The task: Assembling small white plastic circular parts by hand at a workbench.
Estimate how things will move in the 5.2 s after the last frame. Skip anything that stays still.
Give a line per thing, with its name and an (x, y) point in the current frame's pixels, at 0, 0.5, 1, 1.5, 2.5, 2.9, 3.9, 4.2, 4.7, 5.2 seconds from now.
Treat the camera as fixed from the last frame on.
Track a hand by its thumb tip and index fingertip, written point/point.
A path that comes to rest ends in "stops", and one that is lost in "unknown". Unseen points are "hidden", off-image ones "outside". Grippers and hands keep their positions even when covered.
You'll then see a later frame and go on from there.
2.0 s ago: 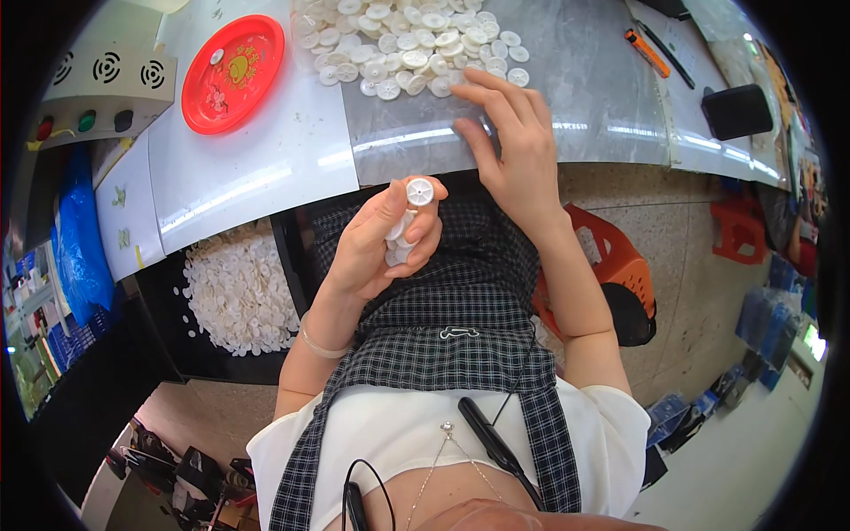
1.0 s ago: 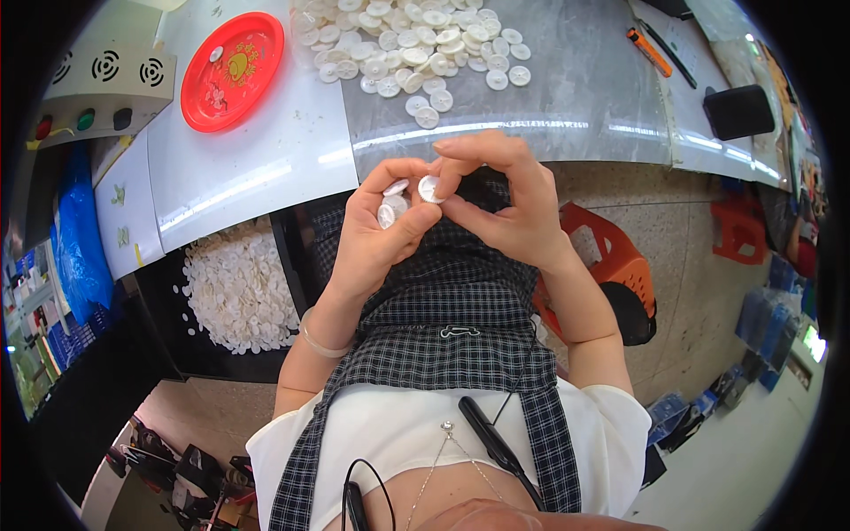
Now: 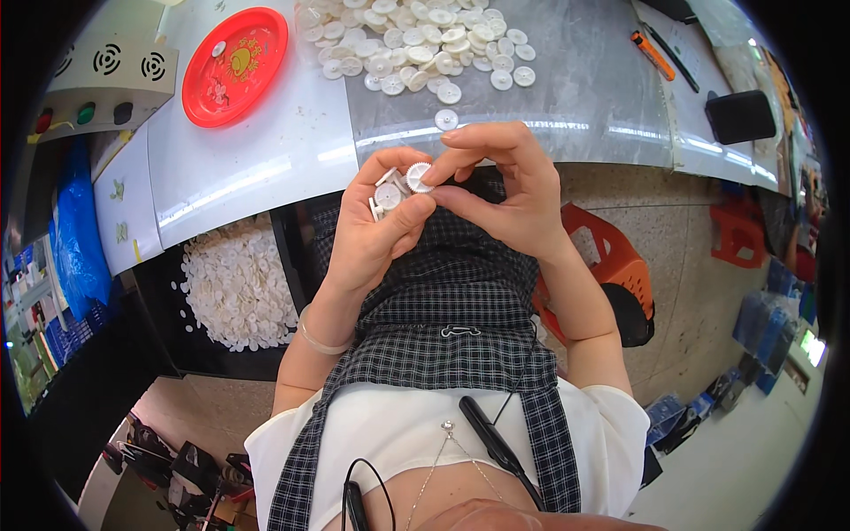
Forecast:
handful of white plastic gears: (386, 195) (379, 199) (387, 194) (409, 232) (402, 199) (393, 207) (395, 191) (391, 191) (382, 197) (397, 206)
white plastic gear: (446, 119) (436, 129) (438, 145) (435, 194) hidden hidden hidden hidden hidden hidden
white plastic gear: (449, 93) (449, 93) (449, 93) (449, 93) (424, 180) (419, 179) hidden hidden hidden hidden
white plastic gear: hidden hidden hidden hidden hidden hidden (439, 174) (430, 176) (419, 183) (440, 193)
left hand: (427, 197)/(422, 158) (420, 199)/(413, 174) (415, 191)/(414, 165) (414, 192)/(458, 193) (432, 203)/(432, 170) (424, 200)/(433, 188) (429, 184)/(431, 172) (422, 188)/(422, 175) (410, 196)/(414, 186) (434, 207)/(430, 195)
right hand: (438, 194)/(447, 139) (447, 136)/(441, 120) (439, 161)/(453, 126) (448, 165)/(441, 137) (456, 187)/(455, 174) (507, 107)/(500, 87) (449, 179)/(462, 182) (472, 199)/(478, 182) (473, 202)/(470, 191) (510, 190)/(500, 177)

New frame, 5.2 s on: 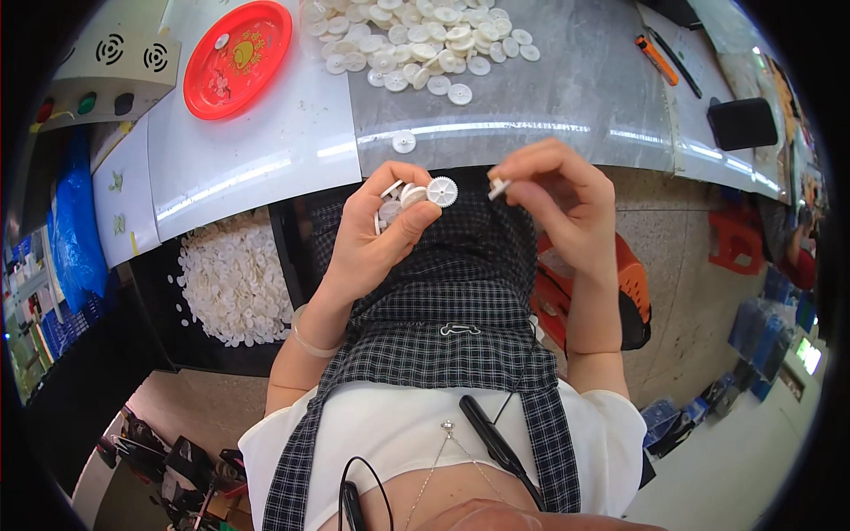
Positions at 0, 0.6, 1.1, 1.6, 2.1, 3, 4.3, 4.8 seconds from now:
handful of white plastic gears: (398, 203) (395, 203) (409, 210) (414, 231) (394, 230) (266, 272) hidden hidden
white plastic gear: (442, 191) (439, 193) (444, 202) (440, 212) (413, 219) hidden hidden hidden
white plastic gear: (499, 189) (442, 176) (443, 171) (434, 184) (408, 189) hidden hidden hidden
left hand: (435, 205)/(431, 193) (430, 203)/(430, 192) (433, 205)/(447, 192) (408, 173)/(455, 192) (383, 185)/(424, 206) (287, 263)/(274, 249) (376, 174)/(423, 217) (387, 171)/(425, 181)
right hand: (513, 190)/(503, 176) (461, 186)/(457, 174) (460, 171)/(456, 152) (447, 174)/(438, 164) (446, 155)/(436, 130) (421, 173)/(415, 163) (472, 100)/(468, 70) (467, 115)/(468, 101)

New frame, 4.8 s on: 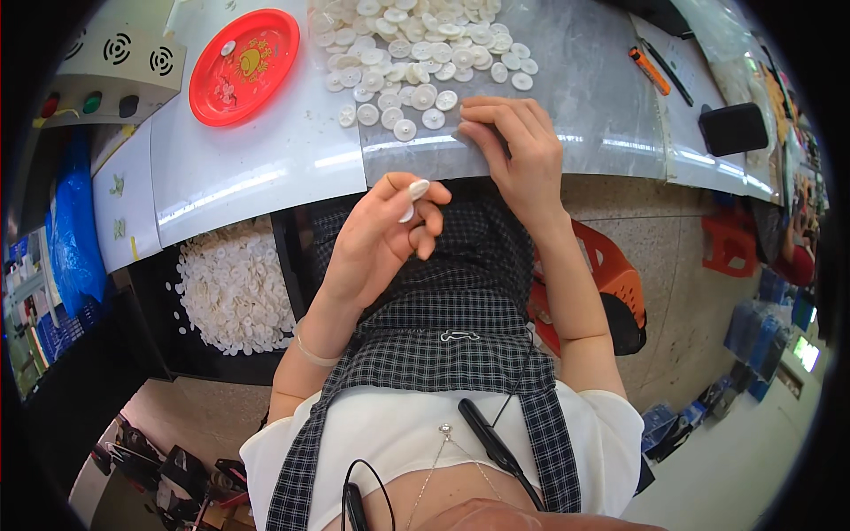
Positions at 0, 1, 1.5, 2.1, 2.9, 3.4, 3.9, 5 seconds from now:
handful of white plastic gears: (412, 202) (382, 212) (396, 203) (381, 205) (394, 200) (388, 201) (380, 203) (394, 218)
white plastic gear: hidden (463, 126) (449, 178) (415, 194) hidden hidden hidden hidden
white plastic gear: (433, 118) (433, 118) (433, 118) (434, 121) (422, 192) (415, 192) hidden hidden
white plastic gear: (446, 100) (446, 100) (446, 100) (446, 100) (446, 100) (449, 125) (408, 196) hidden
white plastic gear: (404, 129) (404, 129) (404, 129) (404, 129) (404, 129) (404, 129) (404, 129) (446, 199)
left hand: (392, 181)/(428, 191) (441, 223)/(415, 189) (423, 211)/(410, 174) (425, 214)/(409, 179) (435, 213)/(419, 171) (426, 216)/(415, 174) (426, 221)/(413, 179) (451, 225)/(433, 183)
right hand: (468, 128)/(468, 113) (469, 140)/(475, 129) (461, 193)/(457, 175) (441, 166)/(436, 140) (437, 183)/(440, 144) (457, 146)/(458, 134) (430, 192)/(432, 173) (454, 186)/(466, 149)

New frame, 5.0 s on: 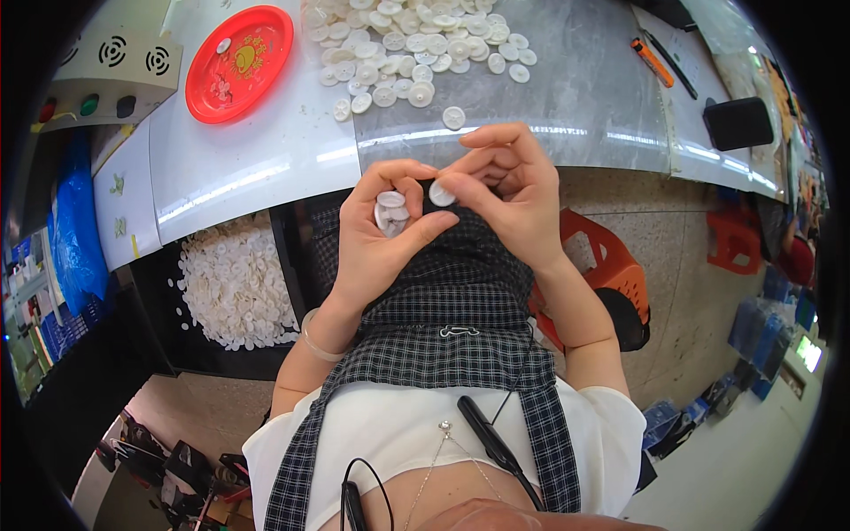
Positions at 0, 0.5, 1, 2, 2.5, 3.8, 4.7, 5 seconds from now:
handful of white plastic gears: (390, 212) (381, 210) (381, 209) (398, 221) (402, 211) (386, 202) (399, 233) (401, 221)
white plastic gear: (442, 192) (425, 195) (422, 193) hidden hidden hidden hidden hidden
white plastic gear: (454, 117) (453, 127) (439, 172) (423, 202) (413, 192) hidden hidden hidden
white plastic gear: hidden hidden hidden hidden (478, 124) (402, 198) hidden hidden
white plastic gear: hidden hidden hidden hidden (442, 124) (442, 138) (410, 191) (411, 188)
white plastic gear: hidden hidden hidden hidden (456, 111) (456, 111) (442, 134) (457, 166)
left hand: (448, 220)/(430, 177) (438, 218)/(421, 180) (434, 214)/(418, 177) (402, 209)/(440, 199) (398, 198)/(428, 183) (421, 211)/(408, 180) (380, 192)/(441, 183) (396, 189)/(434, 174)
right hand: (451, 180)/(463, 142) (458, 148)/(458, 124) (440, 191)/(449, 150) (517, 89)/(519, 55) (484, 147)/(467, 112) (441, 157)/(449, 129) (454, 176)/(445, 148) (462, 171)/(460, 148)

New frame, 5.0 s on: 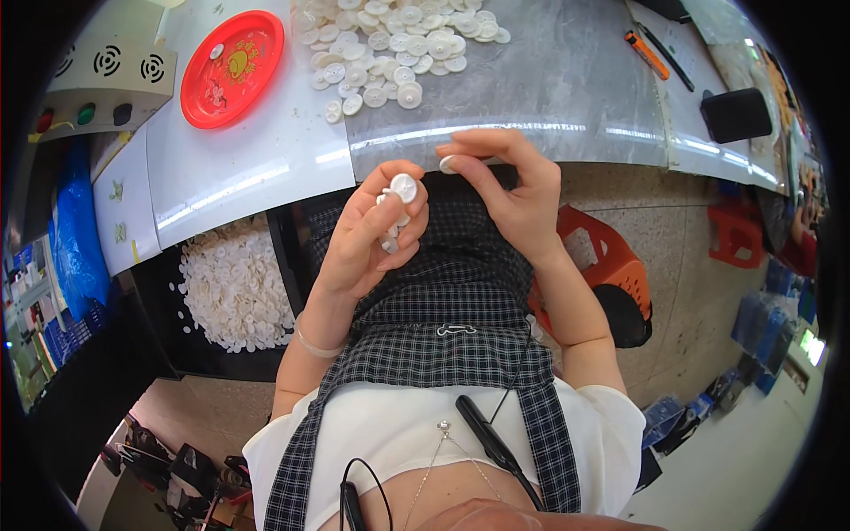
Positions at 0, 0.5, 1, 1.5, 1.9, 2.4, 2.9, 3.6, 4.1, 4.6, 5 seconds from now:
handful of white plastic gears: (393, 220) (399, 226) (392, 213) (397, 213) (397, 230) (388, 224) (402, 234) (366, 259) hidden hidden hidden
pile of white plastic gears: (390, 42) (390, 42) (390, 42) (390, 42) (390, 42) (390, 42) (390, 42) (390, 42) (390, 42) (378, 39) (404, 63)
white plastic gear: (449, 165) (410, 190) hidden hidden hidden hidden hidden hidden hidden hidden hidden
white plastic gear: hidden hidden (426, 137) (423, 149) (415, 192) (399, 183) hidden hidden hidden hidden hidden
white plastic gear: hidden hidden hidden (434, 121) (434, 121) (450, 143) (427, 194) (379, 231) hidden hidden hidden
left hand: (387, 189)/(426, 173) (375, 169)/(433, 189) (376, 171)/(418, 183) (396, 174)/(422, 181) (380, 176)/(437, 191) (365, 166)/(421, 185) (397, 186)/(449, 186) (350, 231)/(396, 224) (245, 264)/(222, 251) (393, 165)/(358, 84) (433, 141)/(325, 44)
right hand: (454, 169)/(451, 146) (426, 154)/(415, 126) (434, 140)/(434, 133) (435, 150)/(438, 137) (439, 160)/(430, 139) (452, 163)/(453, 145) (423, 221)/(436, 133) (344, 148)/(325, 121) (403, 42)/outside outside (332, 1)/outside

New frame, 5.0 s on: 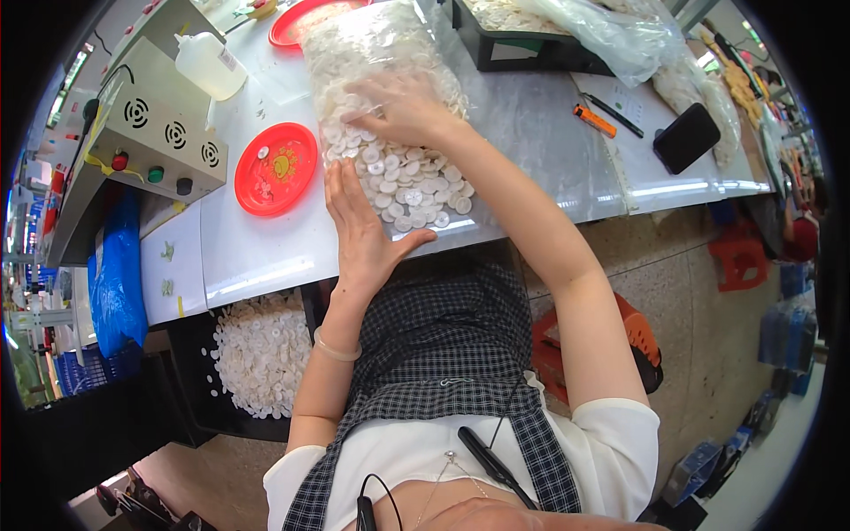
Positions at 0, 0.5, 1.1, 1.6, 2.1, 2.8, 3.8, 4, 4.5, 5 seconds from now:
handful of white plastic gears: hidden hidden hidden hidden hidden (406, 248) (394, 252) (385, 253) (383, 253) (396, 256)
white plastic gear: hidden hidden (465, 206) (438, 240) (422, 253) hidden hidden hidden hidden hidden
white plastic gear: hidden (442, 221) (442, 221) (442, 221) (442, 221) (429, 253) hidden hidden hidden hidden
left hand: (429, 232)/(347, 161) (431, 226)/(348, 143) (414, 244)/(354, 168) (436, 273)/(421, 238) (427, 266)/(417, 240) (438, 265)/(426, 235) (420, 256)/(417, 231) stops
right hand: (348, 122)/(350, 84) (408, 128)/(406, 94) (473, 208)/(472, 191) (446, 240)/(457, 226) (447, 250)/(445, 231) (436, 242)/(449, 220) (430, 246)/(431, 241) (436, 222)/(432, 210) (450, 252)/(445, 237) (449, 225)/(448, 216)

